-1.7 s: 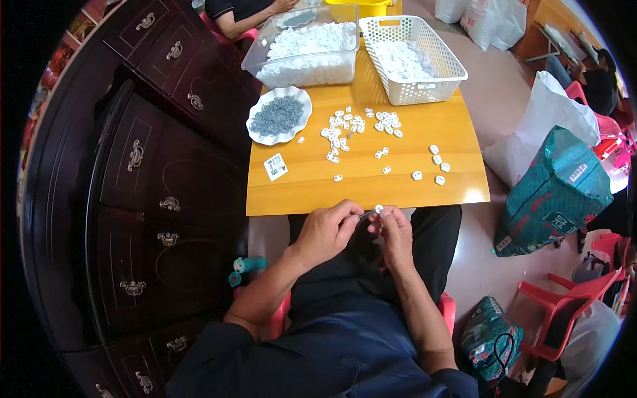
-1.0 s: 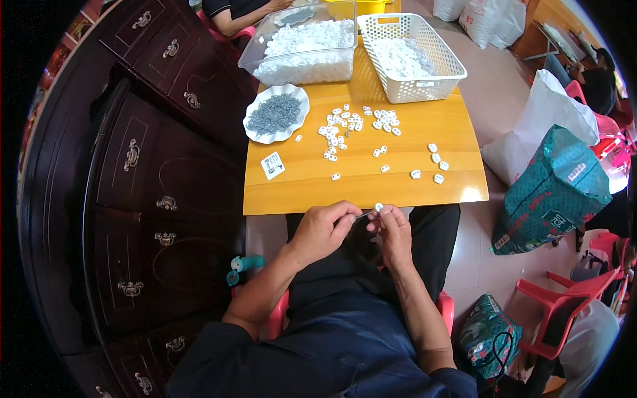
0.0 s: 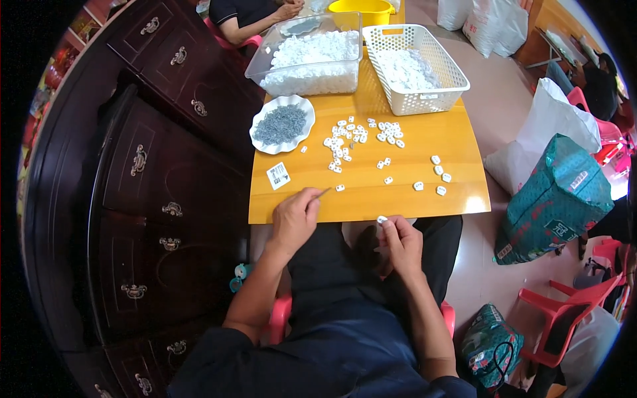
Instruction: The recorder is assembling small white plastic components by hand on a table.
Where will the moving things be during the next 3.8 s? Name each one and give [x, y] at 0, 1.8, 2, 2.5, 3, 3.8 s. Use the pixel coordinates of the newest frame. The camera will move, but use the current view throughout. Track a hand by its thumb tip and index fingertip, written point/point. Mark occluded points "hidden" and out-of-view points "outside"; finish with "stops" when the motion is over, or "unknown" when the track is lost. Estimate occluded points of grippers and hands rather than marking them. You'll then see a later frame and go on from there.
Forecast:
thin black pick tool: [321, 194] [297, 187] stops
white oval plastic housing: [381, 219] [385, 186] stops
small white plastic insert: [340, 187] hidden [390, 233] [392, 233] [384, 235] [380, 242]
left hand: [316, 200]/[317, 193] [385, 234]/[388, 227] [388, 237]/[389, 229] [388, 240]/[387, 239] [381, 240]/[382, 243] [374, 237]/[376, 237]
right hand: [387, 220]/[382, 226] [391, 236]/[389, 237] [396, 234]/[393, 237] [396, 233]/[395, 235] [390, 234]/[387, 236] [384, 242]/[383, 244]

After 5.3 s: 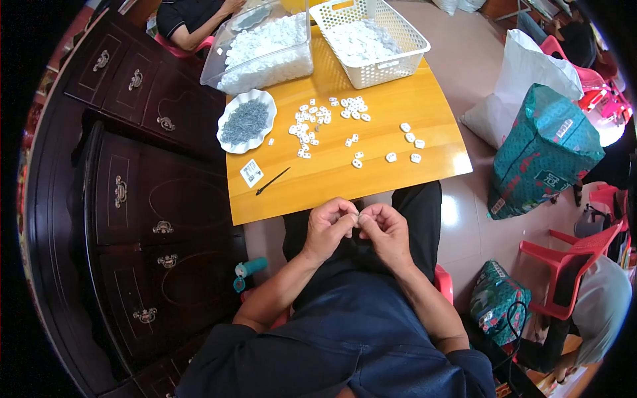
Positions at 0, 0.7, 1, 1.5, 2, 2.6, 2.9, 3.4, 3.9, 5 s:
white oval plastic housing: [357, 163] [357, 163] [357, 163] [357, 163] [358, 166] [356, 180] [365, 196] [362, 200] [367, 205] [363, 205]
small white plastic insert: [357, 220] [360, 216] [362, 216] [365, 212] [377, 206] [386, 201] [387, 199] [380, 204] [376, 210] [379, 210]
left hand: [354, 216]/[355, 217] [354, 212]/[355, 210] [358, 214]/[359, 214] [360, 208]/[362, 207] [355, 176]/[358, 163] [355, 176]/[358, 180] [360, 190]/[366, 194] [361, 203]/[367, 196] [364, 210]/[370, 196] [361, 209]/[369, 201]
right hand: [362, 217]/[361, 217] [364, 214]/[363, 216] [365, 215]/[364, 217] [369, 212]/[367, 213] [382, 206]/[380, 205] [389, 200]/[388, 199] [391, 200]/[389, 199] [386, 205]/[384, 203] [379, 211]/[378, 209] [382, 211]/[381, 209]

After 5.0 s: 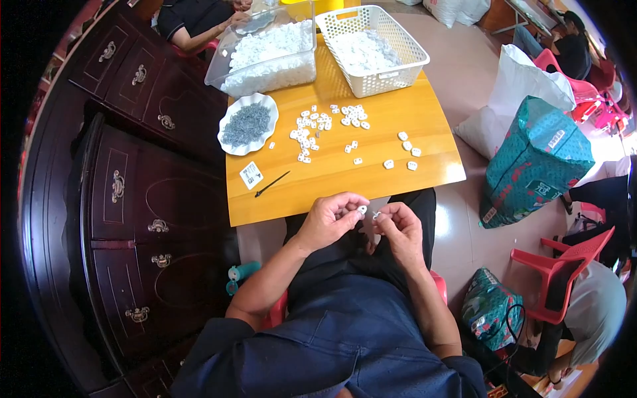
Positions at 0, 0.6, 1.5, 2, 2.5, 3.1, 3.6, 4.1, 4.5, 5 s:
white oval plastic housing: [361, 209] [351, 201] [365, 211] stops
small white plastic insert: [376, 215] [376, 213] [371, 216] [371, 217] [372, 218] [369, 219] [367, 221] [365, 222] [365, 219] [367, 216]
left hand: [358, 214]/[367, 205] [353, 202]/[361, 198] [360, 214]/[368, 205] [360, 215]/[369, 206] [361, 216]/[369, 206] [366, 224]/[373, 210] [369, 226]/[370, 208] [368, 226]/[370, 210] [368, 224]/[372, 211] [368, 220]/[371, 208]
right hand: [379, 216]/[378, 214] [379, 214]/[378, 212] [375, 218]/[373, 217] [375, 218]/[374, 218] [375, 218]/[374, 217] [371, 218]/[368, 218] stops

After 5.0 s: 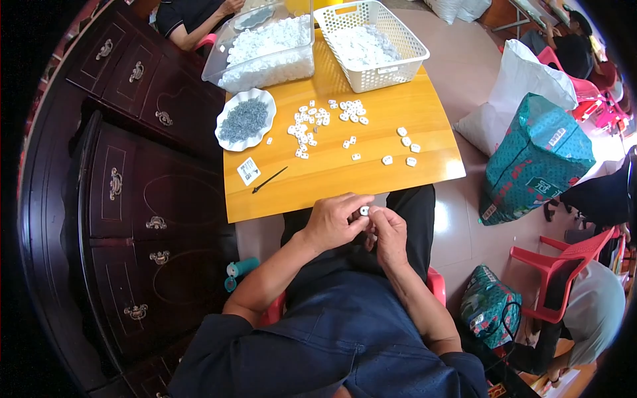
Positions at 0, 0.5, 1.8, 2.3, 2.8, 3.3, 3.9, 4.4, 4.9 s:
white oval plastic housing: [364, 210] [364, 211] [367, 210] [412, 157] [396, 152] stops
small white plastic insert: [365, 212] [365, 212] [368, 211] [412, 158] [397, 153] stops
left hand: [366, 216]/[369, 204] [366, 215]/[369, 206] [370, 214]/[374, 202] [341, 172]/[338, 156] [324, 146]/[318, 130] [329, 161]/[331, 150] [329, 155]/[328, 152] [327, 154]/[327, 155] [339, 157]/[338, 152]
right hand: [374, 207]/[365, 216] [372, 210]/[363, 215] [376, 207]/[367, 214] [419, 161]/[421, 166] [413, 172]/[415, 175] [412, 172]/[415, 175] [410, 173]/[412, 176] [393, 179]/[394, 181] [385, 183]/[387, 186]

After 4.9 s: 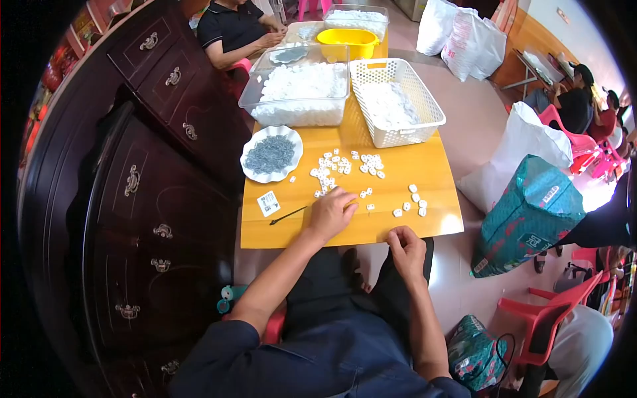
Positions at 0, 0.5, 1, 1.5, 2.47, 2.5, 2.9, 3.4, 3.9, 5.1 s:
small white plastic insert: [370, 207] [370, 207] hidden hidden [368, 253] [368, 252] [367, 253] [366, 255] [364, 255] [374, 253]
left hand: [354, 204]/[354, 199] [348, 205]/[343, 204] [331, 226]/[332, 227] [333, 233]/[332, 233] [359, 251]/[360, 245] [359, 250]/[361, 244] [360, 251]/[363, 238] [359, 251]/[363, 240] [357, 253]/[366, 236] [329, 205]/[327, 198]
right hand: [393, 232]/[394, 235] [386, 221]/[388, 221] [372, 201]/[373, 201] [383, 198]/[388, 196] [373, 253]/[370, 248] [372, 253]/[370, 249] [372, 253]/[369, 250] [370, 255]/[368, 252] [369, 254]/[367, 252] [378, 251]/[376, 248]

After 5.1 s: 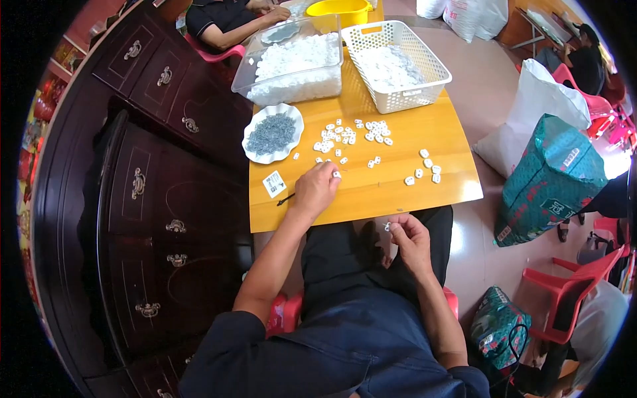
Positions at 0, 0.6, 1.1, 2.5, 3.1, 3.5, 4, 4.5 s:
small white plastic insert: [387, 227] [398, 213] [397, 213] [393, 221] [389, 223] [384, 225] stops
white oval plastic housing: [336, 174] [387, 229] [395, 251] [371, 214] [369, 217] [374, 220] stops
left hand: [336, 179]/[334, 172] [385, 230]/[385, 224] [395, 251]/[398, 245] [371, 220]/[374, 211] [370, 223]/[371, 214] [372, 227]/[376, 214] stops
right hand: [391, 224]/[389, 221] [401, 212]/[399, 209] [403, 212]/[400, 208] [399, 219]/[397, 215] [395, 221]/[393, 218] [389, 224]/[387, 223] stops

